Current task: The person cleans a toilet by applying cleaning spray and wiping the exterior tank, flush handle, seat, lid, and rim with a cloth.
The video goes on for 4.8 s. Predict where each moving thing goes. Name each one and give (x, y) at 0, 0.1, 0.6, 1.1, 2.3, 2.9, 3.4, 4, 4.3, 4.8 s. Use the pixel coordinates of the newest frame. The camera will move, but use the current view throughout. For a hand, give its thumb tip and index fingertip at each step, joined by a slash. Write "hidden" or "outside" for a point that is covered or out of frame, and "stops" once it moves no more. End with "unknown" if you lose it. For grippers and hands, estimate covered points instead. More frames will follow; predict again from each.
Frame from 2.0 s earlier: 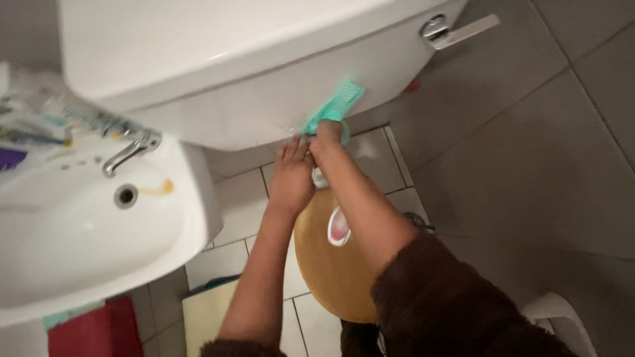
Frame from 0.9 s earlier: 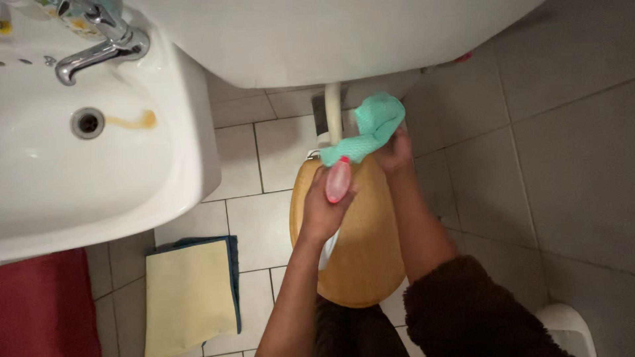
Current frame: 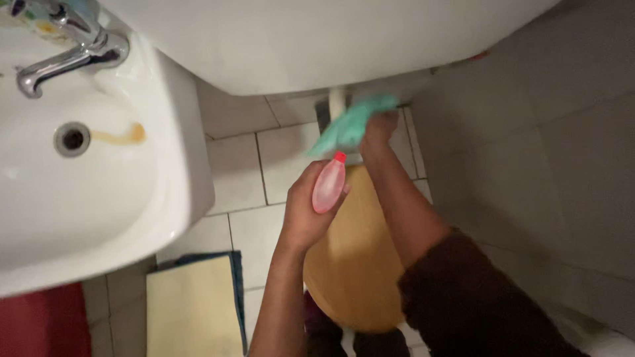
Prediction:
green cleaning cloth: (351, 123) (326, 108) (311, 118) (325, 150) (356, 133) (378, 134) (323, 138) (332, 140) (350, 151) (364, 147)
white spray bottle with pink trigger head: (328, 188) (327, 187) (308, 188) (310, 202) (375, 225) (375, 231) (380, 238) (377, 247) (375, 254) (377, 239)
left hand: (350, 187)/(338, 164) (347, 187)/(334, 164) (328, 189)/(316, 165) (331, 198)/(318, 175) (385, 195)/(372, 173) (373, 217)/(375, 195) (366, 223)/(369, 194) (362, 224)/(366, 195) (357, 226)/(360, 191) (366, 211)/(367, 193)
right hand: (371, 104)/(377, 98) (351, 87)/(364, 79) (317, 107)/(320, 96) (334, 153)/(341, 138) (345, 158)/(346, 151) (391, 149)/(391, 142) (333, 165)/(335, 163) (348, 155)/(343, 151) (369, 158)/(370, 155) (370, 160)/(370, 149)

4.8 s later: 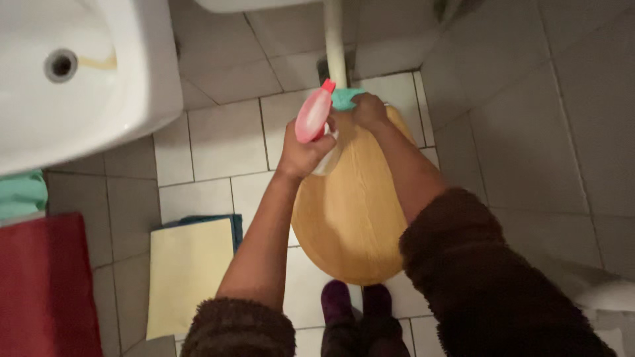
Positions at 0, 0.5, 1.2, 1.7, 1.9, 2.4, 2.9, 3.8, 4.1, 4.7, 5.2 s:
green cleaning cloth: (346, 98) (312, 113) (329, 122) (336, 99) (325, 105) (343, 101) (371, 93) (324, 175) (286, 170) (374, 169) (411, 44)
white spray bottle with pink trigger head: (317, 127) (274, 159) (274, 159) (274, 159) (274, 159) (273, 132) (245, 166) (278, 217) (278, 214) (291, 228) (299, 62)
wooden toilet lid: (352, 196) (352, 196) (352, 196) (352, 196) (352, 196) (352, 196) (352, 196) (352, 196) (352, 196) (315, 135) (342, 52)
left hand: (333, 137)/(333, 121) (308, 144)/(310, 122) (289, 139)/(291, 140) (316, 221)/(314, 210) (324, 195)/(323, 184) (290, 120)/(263, 89) (268, 152)/(245, 132) (288, 210)/(278, 190) (284, 206)/(271, 186) (297, 214)/(287, 195) (308, 85)/(297, 63)
right hand: (352, 111)/(352, 100) (350, 134)/(347, 122) (348, 126)/(345, 119) (350, 101)/(340, 90) (337, 134)/(326, 119) (340, 129)/(343, 108) (351, 119)/(370, 95) (314, 204)/(319, 178) (298, 202)/(284, 182) (363, 183)/(376, 167) (407, 51)/(412, 40)

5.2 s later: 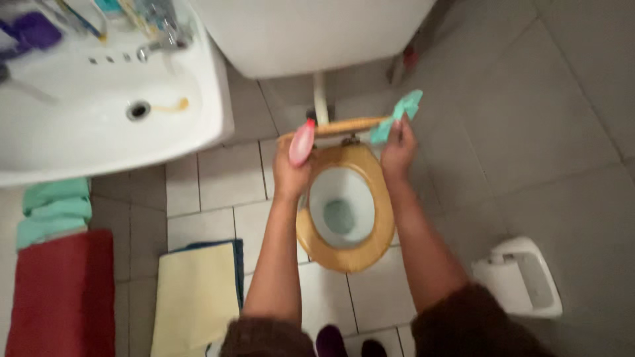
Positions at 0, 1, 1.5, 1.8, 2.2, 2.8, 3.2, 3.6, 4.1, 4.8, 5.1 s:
green cleaning cloth: (399, 114) (361, 115) (383, 111) (316, 81) (347, 56) (267, 65) (303, 106) (354, 56) (376, 73) (302, 39) (289, 69)
white spray bottle with pink trigger head: (302, 151) (320, 137) (336, 142) (280, 143) (268, 136) (265, 137) (263, 141) (274, 137) (256, 138) (261, 151) (259, 149)
wooden toilet lid: (339, 127) (292, 72) stops
left hand: (312, 152)/(302, 136) (351, 153)/(339, 133) (362, 157)/(352, 136) (314, 151)/(301, 137) (307, 146)/(293, 134) (306, 146)/(293, 135) (305, 149)/(290, 137) (315, 139)/(299, 126) (295, 145)/(280, 136) (305, 151)/(287, 141) (305, 152)/(291, 142)
right hand: (396, 121)/(400, 110) (383, 113)/(361, 102) (400, 109)/(390, 98) (339, 103)/(326, 86) (347, 98)/(333, 80) (290, 91)/(266, 73) (332, 129)/(316, 116) (352, 84)/(345, 75) (364, 99)/(350, 78) (314, 92)/(302, 77) (311, 100)/(295, 89)

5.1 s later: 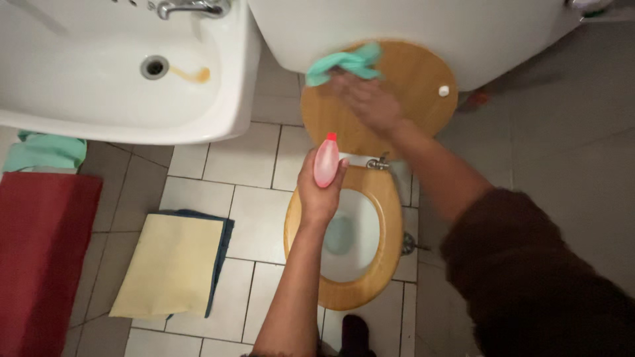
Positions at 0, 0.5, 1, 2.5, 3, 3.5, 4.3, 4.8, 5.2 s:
green cleaning cloth: (343, 63) (331, 102) (447, 106) (413, 162) (323, 209) (415, 137) (379, 157) (279, 137) (286, 181)
white spray bottle with pink trigger head: (326, 164) (321, 162) (315, 163) (315, 191) (304, 197) (291, 202) (274, 209) (261, 212) (260, 225)
left hand: (346, 162)/(331, 146) (342, 159)/(328, 142) (333, 161)/(321, 143) (332, 192)/(319, 172) (318, 200)/(309, 182) (304, 206)/(297, 189) (289, 208)/(277, 195) (277, 210)/(264, 197) (272, 223)/(258, 210)
right hand: (356, 103)/(342, 87) (346, 122)/(329, 109) (432, 121)/(433, 116) (391, 170)/(395, 156) (317, 225)/(309, 219) (391, 166)/(397, 145) (372, 184)/(367, 167) (265, 172)/(269, 146) (282, 224)/(280, 199)

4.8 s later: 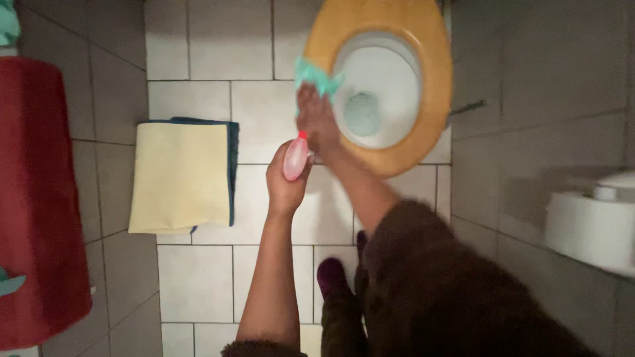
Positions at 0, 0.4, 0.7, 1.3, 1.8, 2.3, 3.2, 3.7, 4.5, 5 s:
green cleaning cloth: (316, 78) (320, 128) (435, 181) (494, 154) (576, 28) (581, 28) outside outside (574, 35) (468, 54)
white spray bottle with pink trigger head: (296, 159) (291, 172) (339, 210) (382, 160) outside (445, 10) (437, 52) (424, 50) (420, 59) (406, 63)
wooden toilet seat ring: (377, 87) (377, 87) (398, 127) (466, 128) (519, 5) (489, 18) (538, 0) stops
left hand: (312, 158)/(300, 142) (304, 171)/(291, 156) (353, 204)/(342, 184) (404, 157)/(390, 137) outside (448, 17)/outside (472, 55)/(452, 26) (458, 50)/(442, 23) (453, 57)/(432, 30) (438, 62)/(419, 34)
right hand: (297, 116)/(304, 87) (312, 173)/(312, 148) (400, 192)/(422, 176) (506, 152)/(498, 145) (587, 18)/(602, 5) (585, 25)/(608, 8) outside (477, 19)/outside (550, 47)/(572, 43) (459, 60)/(459, 60)

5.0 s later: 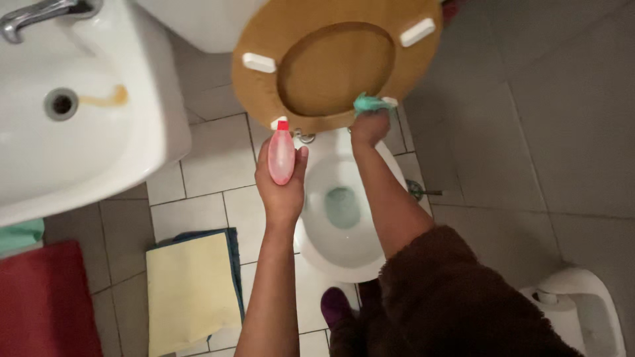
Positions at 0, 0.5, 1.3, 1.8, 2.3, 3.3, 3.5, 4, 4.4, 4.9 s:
green cleaning cloth: (371, 103) (315, 111) (308, 68) (337, 80) (292, 95) (406, 154) (419, 157) (373, 130) (363, 140) (333, 126)
white spray bottle with pink trigger head: (282, 157) (281, 159) (280, 164) (280, 170) (262, 161) (290, 200) (297, 190) (311, 177) (301, 179) (297, 168)
left hand: (305, 149)/(284, 134) (302, 152)/(281, 137) (299, 156)/(280, 142) (299, 162)/(277, 148) (282, 152)/(260, 139) (334, 179)/(331, 170) (338, 172)/(333, 157) (334, 171)/(322, 153) (321, 174)/(308, 157) (314, 168)/(299, 152)
right hand: (366, 109)/(367, 109) (319, 110)/(320, 107) (301, 89)/(287, 68) (326, 94)/(325, 82) (287, 120)/(267, 105) (410, 155)/(412, 147) (398, 164)/(404, 147) (357, 132)/(358, 115) (339, 152)/(344, 134) (308, 145)/(315, 120)

